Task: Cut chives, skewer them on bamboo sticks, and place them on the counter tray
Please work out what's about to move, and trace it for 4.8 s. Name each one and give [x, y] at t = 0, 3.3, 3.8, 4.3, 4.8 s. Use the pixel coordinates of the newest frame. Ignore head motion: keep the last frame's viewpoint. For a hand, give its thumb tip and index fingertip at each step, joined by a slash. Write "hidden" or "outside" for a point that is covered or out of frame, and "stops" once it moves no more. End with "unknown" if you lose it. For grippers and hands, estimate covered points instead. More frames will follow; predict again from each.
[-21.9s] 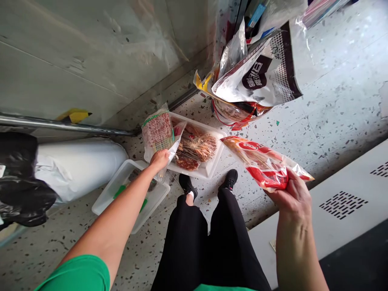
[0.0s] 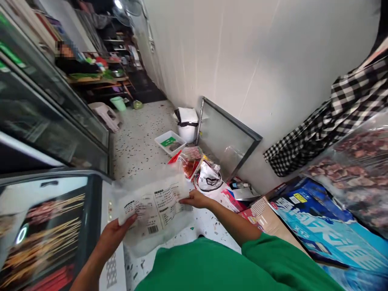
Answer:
red and clear skewer packet: [188, 165] [186, 151] [189, 155] [193, 163] [193, 160]
white plastic food packet with red label: [153, 212] [208, 166] stops
right hand: [180, 205]/[178, 205] [174, 155]/[181, 159] [188, 162]/[185, 165] [194, 171]/[193, 174] [193, 169]/[190, 171]

